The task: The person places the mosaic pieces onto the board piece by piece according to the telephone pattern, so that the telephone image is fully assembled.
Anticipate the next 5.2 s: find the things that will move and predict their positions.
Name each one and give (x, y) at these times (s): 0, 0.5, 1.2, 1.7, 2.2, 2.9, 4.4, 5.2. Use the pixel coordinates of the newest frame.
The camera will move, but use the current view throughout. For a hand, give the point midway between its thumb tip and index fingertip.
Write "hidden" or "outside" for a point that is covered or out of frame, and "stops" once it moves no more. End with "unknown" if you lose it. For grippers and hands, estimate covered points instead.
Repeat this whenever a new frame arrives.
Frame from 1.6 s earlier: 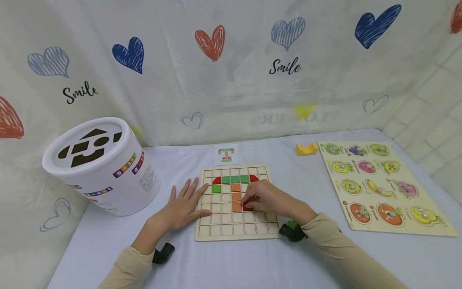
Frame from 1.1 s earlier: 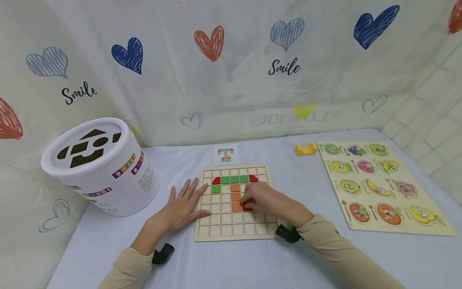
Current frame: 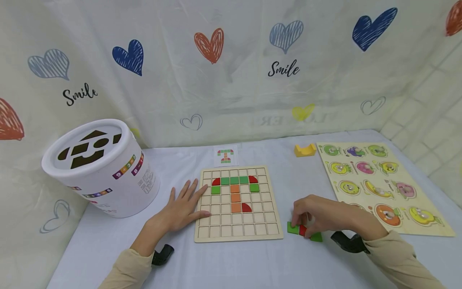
red quarter-circle tile: (302, 230) (302, 226) (301, 221) (287, 212) (253, 207) (225, 206) (226, 210) (226, 209)
right hand: (303, 236) (303, 231) (303, 228) (288, 218) (256, 212) (228, 211) (230, 212) (253, 210)

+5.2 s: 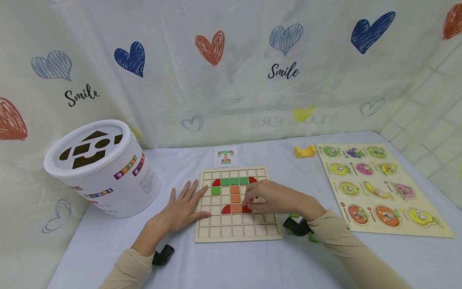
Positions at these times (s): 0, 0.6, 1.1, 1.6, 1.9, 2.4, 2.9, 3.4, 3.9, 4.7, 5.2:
green square tile: (294, 215) (293, 212) (293, 212) (294, 212) (289, 210) (243, 205) (227, 220) stops
right hand: (253, 210) (295, 214) (295, 215) (298, 216) (293, 212) (249, 206) (230, 220) (229, 220) (229, 221) (234, 221) (272, 222)

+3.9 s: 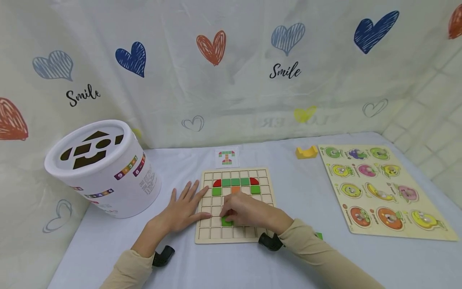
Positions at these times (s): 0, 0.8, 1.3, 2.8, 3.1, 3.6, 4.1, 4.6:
green square tile: (293, 230) (293, 230) (293, 230) (286, 224) (274, 220) (244, 219) (237, 220) (238, 221)
right hand: (229, 222) (234, 223) (273, 224) (291, 227) (278, 221) (250, 219) (241, 220) (242, 221)

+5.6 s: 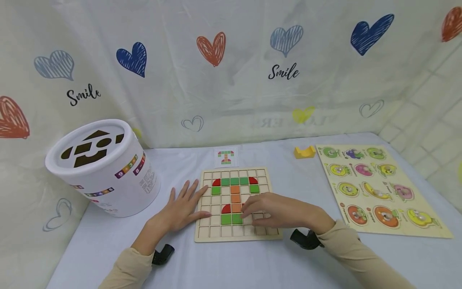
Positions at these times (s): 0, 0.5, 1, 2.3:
right hand: (254, 224) (293, 234) (314, 238) unknown

